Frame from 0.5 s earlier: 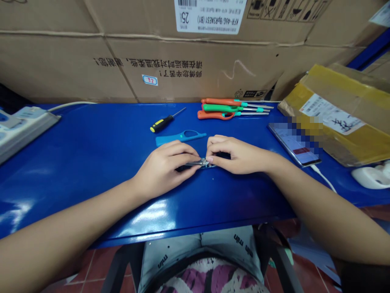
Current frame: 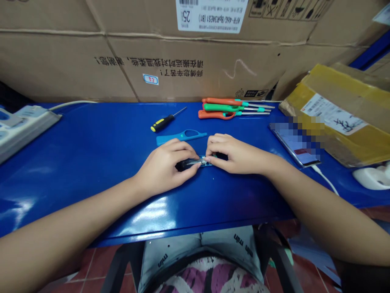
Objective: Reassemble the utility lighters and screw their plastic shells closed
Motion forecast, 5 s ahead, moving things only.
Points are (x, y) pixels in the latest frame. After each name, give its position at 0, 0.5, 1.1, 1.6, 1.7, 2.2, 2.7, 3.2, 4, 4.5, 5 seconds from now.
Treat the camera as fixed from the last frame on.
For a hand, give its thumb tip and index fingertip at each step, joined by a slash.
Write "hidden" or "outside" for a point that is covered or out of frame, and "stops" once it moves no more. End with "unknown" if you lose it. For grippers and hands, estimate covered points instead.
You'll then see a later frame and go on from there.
left hand: (198, 164)/(201, 161) (186, 149)/(196, 150) (194, 158)/(199, 153) (197, 162)/(201, 159) (196, 163)/(200, 160) (200, 164)/(200, 160) (201, 164)/(201, 160) (198, 164)/(205, 155) (196, 164)/(208, 162) stops
right hand: (207, 160)/(211, 164) (210, 157)/(215, 162) (210, 158)/(213, 162) (208, 157)/(209, 156) (208, 159)/(208, 155) (204, 168)/(202, 160) (204, 170)/(203, 161) (214, 159)/(212, 152) stops

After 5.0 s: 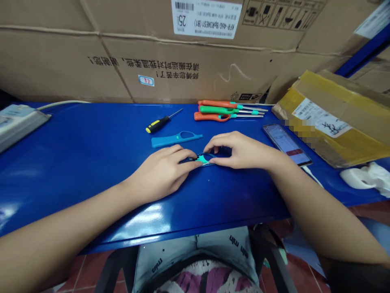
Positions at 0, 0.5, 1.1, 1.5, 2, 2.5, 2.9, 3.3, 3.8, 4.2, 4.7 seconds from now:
right hand: (212, 161)/(206, 156) (210, 161)/(204, 158) (211, 161)/(205, 158) (211, 162)/(205, 158) (211, 162)/(203, 158) (218, 161)/(205, 158) (220, 160)/(207, 156) (220, 161)/(206, 157) stops

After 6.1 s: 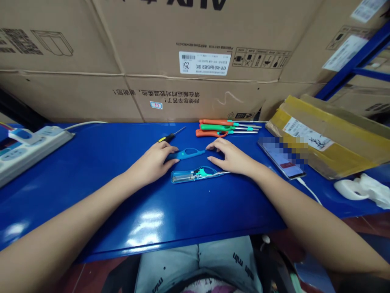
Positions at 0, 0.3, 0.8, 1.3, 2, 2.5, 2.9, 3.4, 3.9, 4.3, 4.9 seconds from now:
blue plastic shell half: (186, 154) (189, 150) (200, 166) (197, 172) (197, 173) (197, 174) (197, 173) (197, 168) stops
left hand: (178, 159)/(178, 151) (181, 158)/(182, 151) (193, 174)/(197, 162) (190, 181)/(193, 172) (189, 181)/(194, 174) (188, 182)/(193, 173) (188, 181)/(193, 172) (191, 177)/(192, 170) (192, 177)/(195, 167) (191, 172)/(195, 166) (191, 173)/(194, 169)
right hand: (209, 158)/(207, 151) (207, 158)/(207, 148) (214, 172)/(208, 157) (211, 180)/(202, 168) (207, 180)/(201, 169) (208, 178)/(201, 169) (209, 179)/(201, 166) (209, 172)/(199, 169) (209, 168)/(201, 167) (206, 170)/(199, 164) (201, 170)/(196, 167)

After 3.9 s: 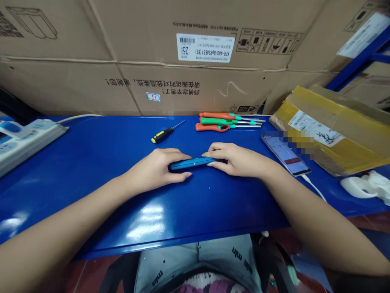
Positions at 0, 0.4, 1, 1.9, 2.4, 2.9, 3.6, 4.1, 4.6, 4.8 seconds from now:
blue utility lighter body: (198, 164) (199, 163) (197, 164) (198, 163) (199, 161) (198, 161) (199, 159) (201, 159) (204, 151) (203, 151)
blue plastic shell half: (194, 161) (195, 160) (193, 162) (194, 162) (195, 160) (193, 160) (195, 157) (198, 158) (200, 151) (199, 150)
left hand: (191, 173)/(195, 162) (190, 168)/(194, 162) (190, 169)/(193, 165) (193, 169)/(193, 160) (191, 166)/(190, 160) (188, 151)/(193, 156) (194, 170)/(197, 157) (190, 166)/(193, 158) (186, 144)/(190, 148) (185, 142)/(191, 145)
right hand: (209, 164)/(201, 163) (206, 166)/(199, 159) (200, 167)/(195, 163) (202, 164)/(202, 162) (205, 162)/(207, 162) (203, 168)/(193, 153) (204, 163)/(196, 157) (206, 165)/(204, 162) (211, 157)/(204, 143) (211, 156)/(204, 144)

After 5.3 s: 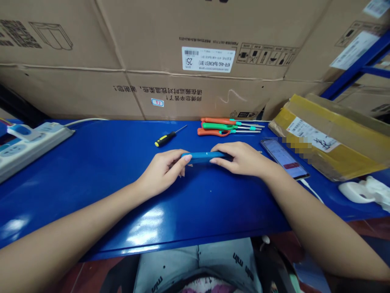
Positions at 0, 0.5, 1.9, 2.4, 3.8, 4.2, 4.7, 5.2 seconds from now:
blue utility lighter body: (206, 156) (202, 162) (210, 163) (208, 179) stops
blue plastic shell half: (202, 155) (199, 161) (204, 164) (203, 177) stops
black and yellow screwdriver: (169, 137) (169, 137) (168, 121) (224, 139) (215, 170) (214, 170) (220, 150) (212, 156)
tiny metal screw: hidden hidden hidden hidden (197, 163) (197, 163) (204, 158) (200, 167)
left hand: (193, 158)/(193, 165) (199, 168)/(195, 173) (165, 129)/(164, 130) (184, 155)/(185, 152) (201, 162)/(195, 167) (202, 163)/(196, 168) (199, 165)/(198, 154) (199, 168)/(201, 163)
right hand: (212, 161)/(213, 161) (207, 164)/(203, 162) (203, 165)/(198, 156) (216, 136)/(215, 144) (207, 168)/(198, 165) (215, 167)/(202, 168) (202, 155)/(207, 160) (199, 166)/(202, 165)

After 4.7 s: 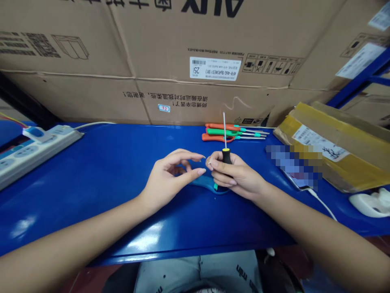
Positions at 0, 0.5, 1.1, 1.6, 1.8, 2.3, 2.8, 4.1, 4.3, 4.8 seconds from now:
black and yellow screwdriver: (227, 157) (218, 163) (219, 154) (221, 144) (208, 162) (213, 164) (239, 133) (240, 143) (239, 143) (236, 143)
tiny metal screw: (210, 164) (206, 174) (195, 157) hidden hidden hidden (201, 165) stops
left hand: (205, 171)/(203, 160) (205, 174)/(207, 170) (195, 158)/(193, 156) (201, 169)/(197, 163) (199, 167)/(195, 161) (203, 171)/(197, 162) (202, 168)/(200, 165) (204, 170)/(204, 172) (204, 169)/(203, 172) (203, 167)/(201, 169)
right hand: (208, 161)/(212, 167) (205, 173)/(207, 172) (212, 159)/(218, 153) (216, 149)/(216, 149) (205, 165)/(209, 171) (214, 164)/(214, 172) (247, 124)/(240, 127) (254, 130)/(243, 134) (252, 131)/(242, 134) (247, 135)/(238, 136)

